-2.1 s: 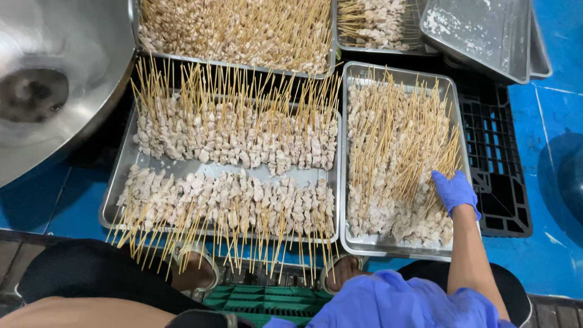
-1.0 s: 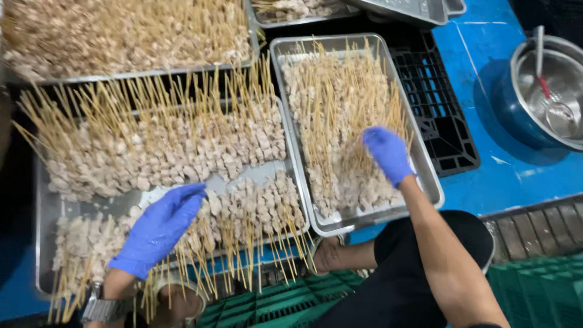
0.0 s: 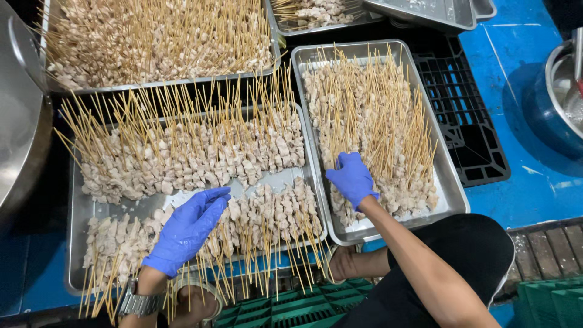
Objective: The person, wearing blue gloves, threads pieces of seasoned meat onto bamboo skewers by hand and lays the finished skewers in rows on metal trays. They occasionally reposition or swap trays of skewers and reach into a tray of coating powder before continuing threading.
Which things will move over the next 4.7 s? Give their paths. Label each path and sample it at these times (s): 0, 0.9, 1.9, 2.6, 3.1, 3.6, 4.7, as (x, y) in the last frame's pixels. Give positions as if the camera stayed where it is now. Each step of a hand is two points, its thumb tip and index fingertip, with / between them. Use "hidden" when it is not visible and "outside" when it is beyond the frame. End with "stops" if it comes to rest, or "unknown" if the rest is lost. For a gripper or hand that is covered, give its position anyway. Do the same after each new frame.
bunch of meat skewers: (344, 182) (281, 166) (262, 194) (219, 195) (253, 194) (268, 203) (252, 196)
left hand: (222, 205)/(225, 192) (249, 179)/(278, 184) (267, 207)/(263, 180) (213, 197)/(217, 177) (254, 203)/(246, 182) (275, 218)/(264, 193) (255, 203)/(251, 181)
right hand: (328, 172)/(341, 169) (295, 213)/(283, 205) (280, 193)/(280, 183) (342, 190)/(347, 189) (315, 177)/(315, 169) (277, 202)/(272, 187) (269, 221)/(273, 205)

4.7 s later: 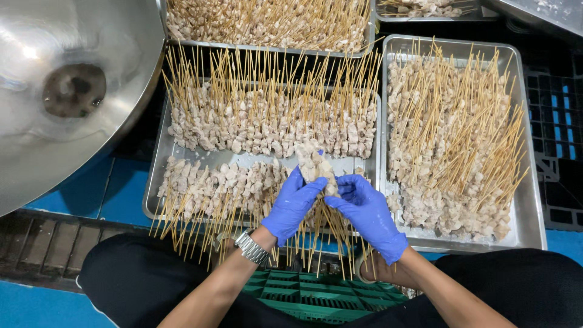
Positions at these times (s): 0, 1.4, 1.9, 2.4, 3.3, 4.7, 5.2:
bunch of meat skewers: (318, 173) (317, 173) (316, 174) (335, 184) (338, 189) (339, 192) (340, 198)
left hand: (322, 180)/(320, 159) (316, 172)/(316, 156) (313, 171)/(316, 159) (334, 192)/(328, 176) (311, 175)/(330, 165) (344, 206)/(339, 184) (342, 203)/(339, 182)
right hand: (328, 200)/(334, 186) (338, 206)/(345, 204) (340, 208)/(345, 204) (332, 206)/(340, 180) (340, 201)/(330, 179) (351, 196)/(352, 178) (358, 196)/(354, 178)

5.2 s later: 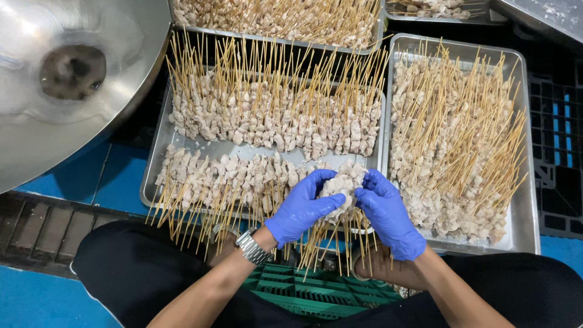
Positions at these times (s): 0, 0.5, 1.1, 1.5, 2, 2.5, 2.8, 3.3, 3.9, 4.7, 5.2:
bunch of meat skewers: (339, 193) (335, 197) (333, 194) (327, 190) (335, 190) (329, 185) (328, 188) (337, 189) stops
left hand: (341, 198)/(339, 177) (337, 197)/(338, 178) (342, 204)/(338, 179) (324, 179)/(336, 165) (343, 199)/(337, 170) (326, 184)/(330, 158) (334, 191)/(323, 164) (336, 198)/(331, 174) (340, 200)/(333, 172) (339, 204)/(331, 174) (335, 193)/(334, 174)
right hand: (357, 192)/(353, 174) (358, 186)/(353, 174) (349, 192)/(348, 188) (367, 180)/(351, 180) (347, 194)/(343, 188) (367, 181)/(356, 173) (361, 184)/(351, 178) (340, 201)/(340, 189) stops

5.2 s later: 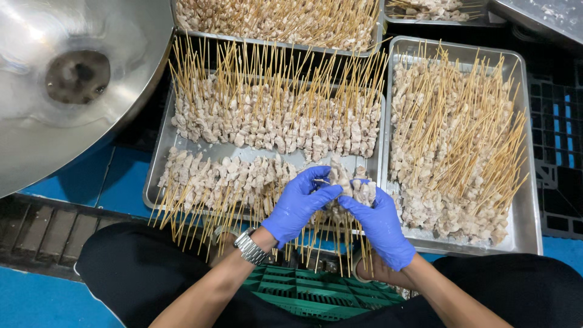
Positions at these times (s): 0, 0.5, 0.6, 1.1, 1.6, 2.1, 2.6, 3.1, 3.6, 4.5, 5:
bunch of meat skewers: (339, 186) (333, 191) (328, 197) (327, 188) (329, 189) (322, 187) (268, 157) (139, 141) (129, 144) (148, 145) (137, 143)
small bunch of meat skewers: (364, 192) (360, 189) (361, 188) (364, 186) (364, 187) (370, 188) (383, 177) (335, 169) (336, 182) (337, 191) (337, 191)
left hand: (336, 191)/(334, 173) (333, 184)/(336, 174) (328, 181)/(335, 173) (348, 205)/(342, 176) (342, 199)/(328, 177) (335, 193)/(326, 172) (269, 134)/(279, 129) (113, 115)/(134, 100) (99, 116)/(123, 101) (123, 115)/(145, 103) (110, 113)/(134, 101)
right hand: (344, 200)/(344, 189) (347, 196)/(345, 186) (349, 193)/(348, 184) (354, 195)/(356, 179) (351, 195)/(353, 186) (360, 183)/(353, 179) (380, 169)/(372, 164) (332, 164)/(340, 154) (337, 159)/(350, 160) (298, 167)/(299, 166) (359, 175)/(351, 166)

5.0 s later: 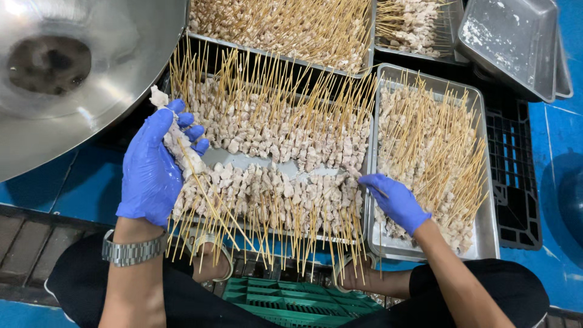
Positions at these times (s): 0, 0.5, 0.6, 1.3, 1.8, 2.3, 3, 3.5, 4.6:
bunch of meat skewers: (179, 146) (196, 147) (199, 148) (191, 153) (237, 157) (333, 193) (344, 186) (352, 187) (344, 191)
left hand: (163, 115)/(178, 104) (184, 117)/(197, 107) (186, 115)/(198, 106) (177, 120)/(190, 110) (228, 129)/(245, 121) (332, 185)/(332, 171) (345, 188)/(344, 181) (349, 197)/(344, 187) (343, 179)/(344, 175)
right hand: (368, 188)/(361, 180) (370, 188)/(362, 179) (354, 184)/(346, 175) (341, 192)/(340, 187) (336, 192)/(339, 182) (337, 205)/(335, 196) (352, 200)/(350, 189) (361, 185)/(360, 183) (360, 196)/(357, 187)

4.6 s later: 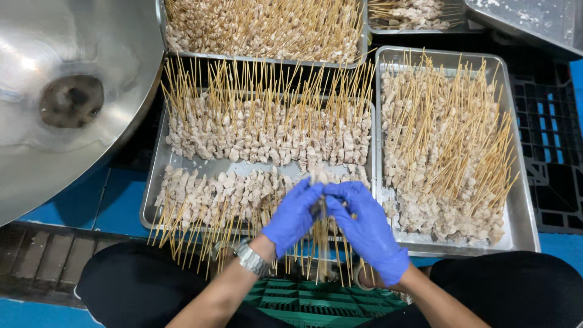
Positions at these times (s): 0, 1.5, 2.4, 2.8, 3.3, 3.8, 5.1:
bunch of meat skewers: (320, 196) (179, 176) hidden hidden hidden hidden hidden
left hand: (318, 183)/(325, 177) (193, 157)/(172, 149) (211, 163)/(188, 144) (207, 169)/(179, 151) (199, 181)/(185, 160) (199, 187)/(190, 161) (206, 184)/(195, 161)
right hand: (330, 201)/(330, 192) (370, 175)/(374, 161) (374, 177)/(376, 163) (479, 150)/(484, 145) (476, 160)/(483, 158) (396, 199)/(403, 199) (399, 183)/(407, 184)

